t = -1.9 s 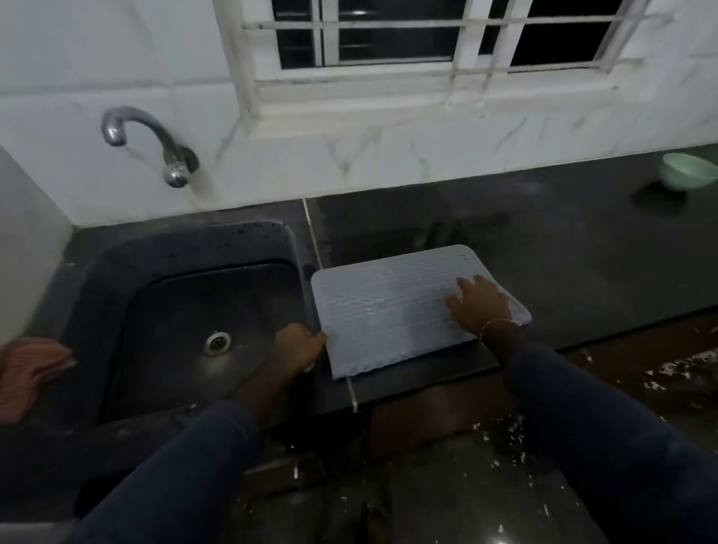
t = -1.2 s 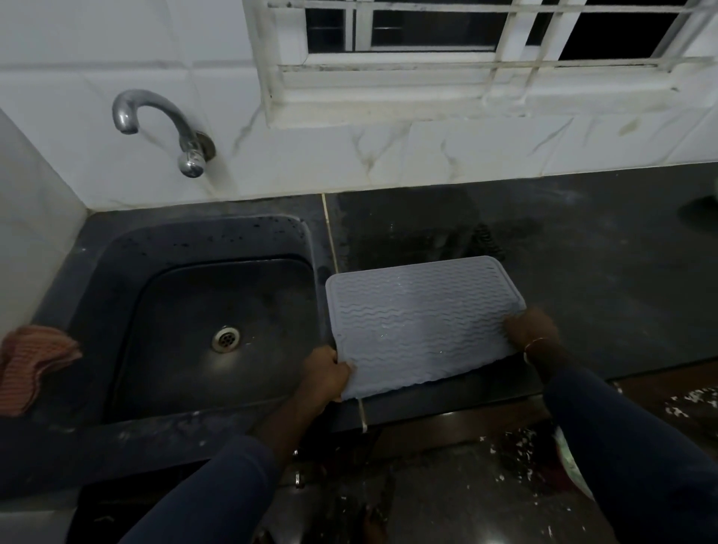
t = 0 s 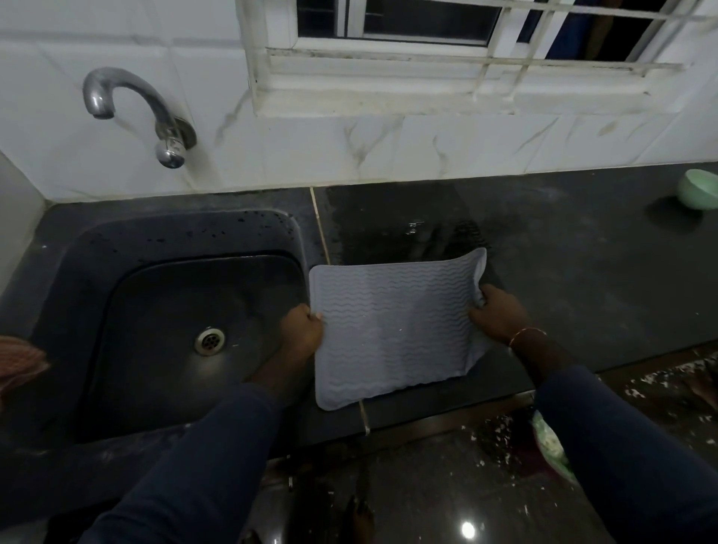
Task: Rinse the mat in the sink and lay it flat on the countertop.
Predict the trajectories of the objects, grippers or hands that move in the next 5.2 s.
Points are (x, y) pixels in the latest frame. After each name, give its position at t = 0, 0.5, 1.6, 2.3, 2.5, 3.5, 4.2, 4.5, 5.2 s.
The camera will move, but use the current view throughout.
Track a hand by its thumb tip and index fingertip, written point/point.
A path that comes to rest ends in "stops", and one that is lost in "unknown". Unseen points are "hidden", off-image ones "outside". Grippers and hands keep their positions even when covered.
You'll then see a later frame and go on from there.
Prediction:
grey ribbed silicone mat: (398, 326) (343, 335) (280, 293) (206, 276) (200, 276) (189, 259) (184, 269) (192, 253) (379, 285)
left hand: (317, 313)/(313, 323) (248, 324)/(245, 336) (240, 213)/(226, 197) (108, 178)/(119, 170) (72, 191)/(91, 185) (20, 171)/(41, 159) (32, 189)/(49, 181) (38, 170)/(54, 168) (337, 198)/(337, 182)
right hand: (472, 308)/(480, 309) (428, 311)/(430, 305) (286, 218)/(292, 211) (258, 195)/(275, 201) (249, 194)/(269, 196) (241, 148)/(253, 155) (242, 162)/(243, 162) (242, 147)/(243, 148) (494, 292)/(486, 282)

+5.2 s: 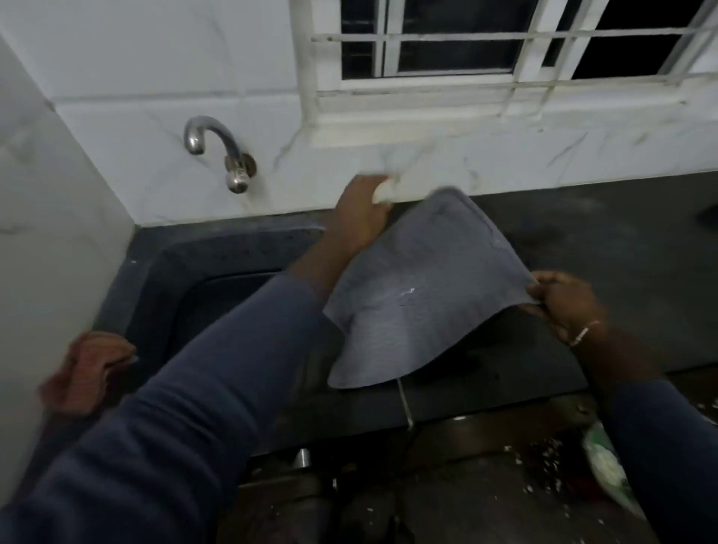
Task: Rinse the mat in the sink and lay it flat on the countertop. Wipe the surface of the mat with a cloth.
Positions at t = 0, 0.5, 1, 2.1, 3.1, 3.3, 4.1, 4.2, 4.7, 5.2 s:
grey ribbed silicone mat: (421, 287) (423, 324) (468, 279) (467, 315) stops
red checked cloth: (88, 370) (88, 370) (88, 370) (88, 370) (88, 370) (88, 370) (93, 361) (95, 357) (291, 370) (432, 363)
left hand: (383, 210)/(382, 197) (343, 335)/(343, 344) (386, 285)/(383, 290) (383, 363)/(371, 354) (252, 408)/(252, 416) (194, 422)/(196, 428) (106, 396)/(109, 383) (105, 367)/(117, 356) (262, 356)/(268, 346) (414, 368)/(419, 360)
right hand: (531, 294)/(523, 285) (526, 329)/(521, 330) (585, 269)/(579, 270) (574, 345)/(579, 356) (340, 376)/(345, 389) (282, 391)/(289, 401) (145, 404)/(158, 390) (144, 406)/(162, 389) (291, 345)/(287, 345) (433, 356)/(426, 350)

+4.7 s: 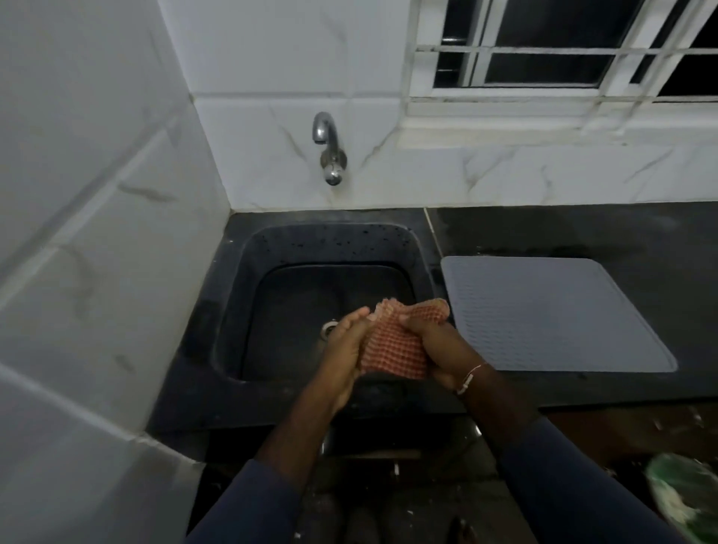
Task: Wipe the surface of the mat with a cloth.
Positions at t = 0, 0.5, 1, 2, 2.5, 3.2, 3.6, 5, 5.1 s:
red checked cloth: (397, 339) (518, 352) (551, 318) (659, 335) (615, 342) (647, 339) (536, 320) (650, 338) (653, 335)
left hand: (376, 322)/(377, 316) (505, 354)/(510, 346) (585, 377)/(571, 356) (523, 334)/(503, 317) (526, 323)/(512, 311) (524, 323)/(511, 310) (526, 320)/(508, 308) (516, 319)/(508, 311) (516, 319)/(507, 311)
right hand: (400, 316)/(391, 317) (523, 345)/(517, 338) (540, 311)/(532, 318) (653, 332)/(664, 343) (611, 339)/(608, 340) (635, 328)/(637, 329) (537, 317)/(542, 313) (629, 320)/(642, 326) (640, 315)/(649, 325)

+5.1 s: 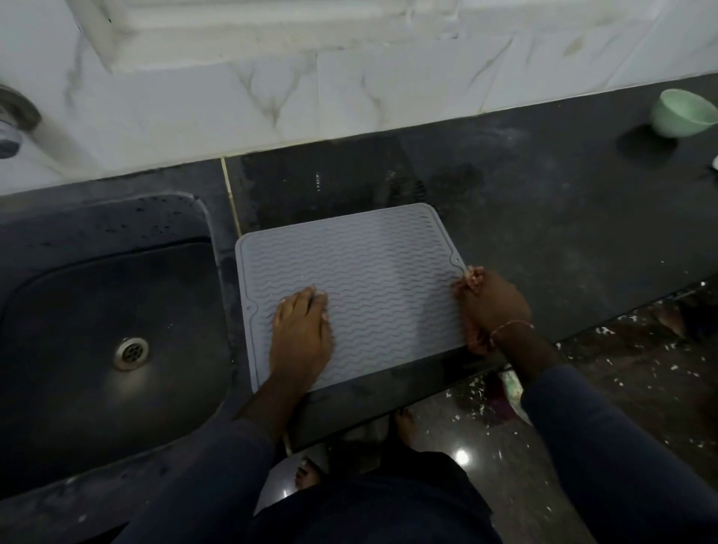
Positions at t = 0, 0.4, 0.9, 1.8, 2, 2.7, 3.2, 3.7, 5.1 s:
red checked cloth: (472, 298) (368, 300) (342, 299) (449, 280) (413, 277) (369, 300) (403, 288) (407, 271) (339, 259)
left hand: (321, 316)/(319, 300) (321, 315)/(318, 298) (322, 317)/(319, 297) (331, 313)/(321, 292) (331, 312)/(321, 292) (331, 312)/(322, 292) (330, 315)/(321, 298) (334, 306)/(323, 296) (337, 296)/(317, 270)
right hand: (458, 278)/(472, 283) (356, 289)/(366, 287) (336, 296)/(342, 296) (432, 258)/(443, 259) (398, 255)/(399, 259) (351, 285)/(359, 285) (388, 267)/(392, 271) (396, 250)/(396, 261) (351, 265)/(346, 248)

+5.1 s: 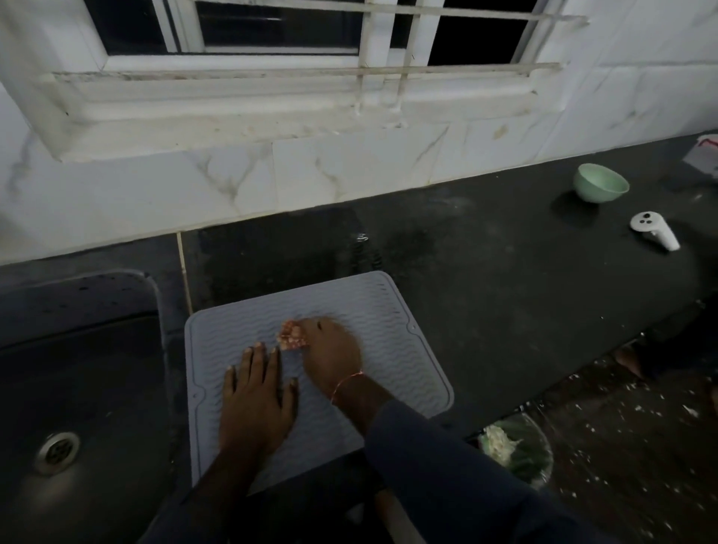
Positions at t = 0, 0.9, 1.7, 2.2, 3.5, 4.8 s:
red checked cloth: (294, 335) (347, 321) (344, 305) (272, 338) (293, 345) (326, 317)
left hand: (291, 376)/(272, 348) (291, 379)/(273, 347) (291, 377)/(272, 347) (292, 377)/(272, 348) (291, 378)/(271, 347) (299, 349)/(272, 326)
right hand: (306, 341)/(302, 323) (354, 331)/(345, 311) (350, 311)/(344, 299) (292, 343)/(285, 324) (294, 348)/(286, 338) (323, 317)/(320, 310)

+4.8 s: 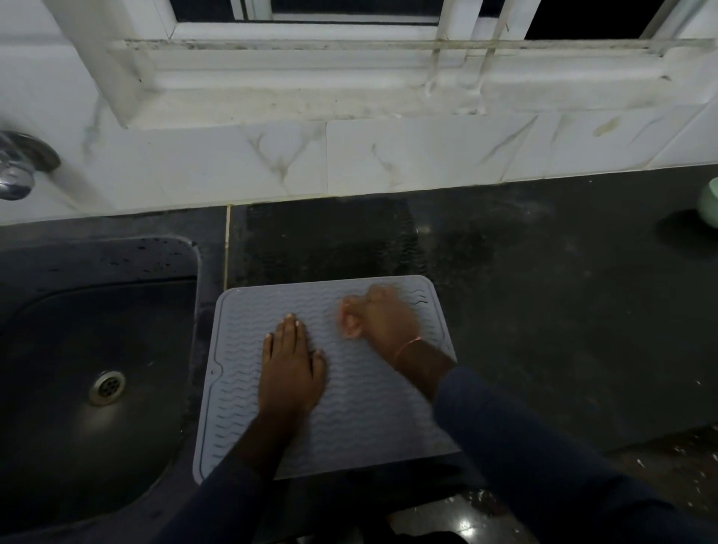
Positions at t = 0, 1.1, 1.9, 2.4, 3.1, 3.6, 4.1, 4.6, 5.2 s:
red checked cloth: (351, 319) (328, 322) (407, 288) (334, 290) (355, 285) (373, 298) (390, 335) (421, 360) (443, 386)
left hand: (318, 346)/(296, 317) (320, 347)/(299, 316) (324, 345)/(310, 315) (326, 343)/(311, 312) (324, 344)/(311, 314) (326, 345)/(311, 314) (325, 348)/(312, 317) (329, 356)/(317, 324) (334, 374)/(329, 342)
right hand: (347, 319)/(346, 310) (340, 332)/(316, 312) (409, 283)/(408, 279) (339, 290)/(333, 276) (363, 296)/(354, 270) (374, 303)/(369, 291) (387, 340)/(392, 341) (422, 383)/(419, 349) (452, 398)/(459, 374)

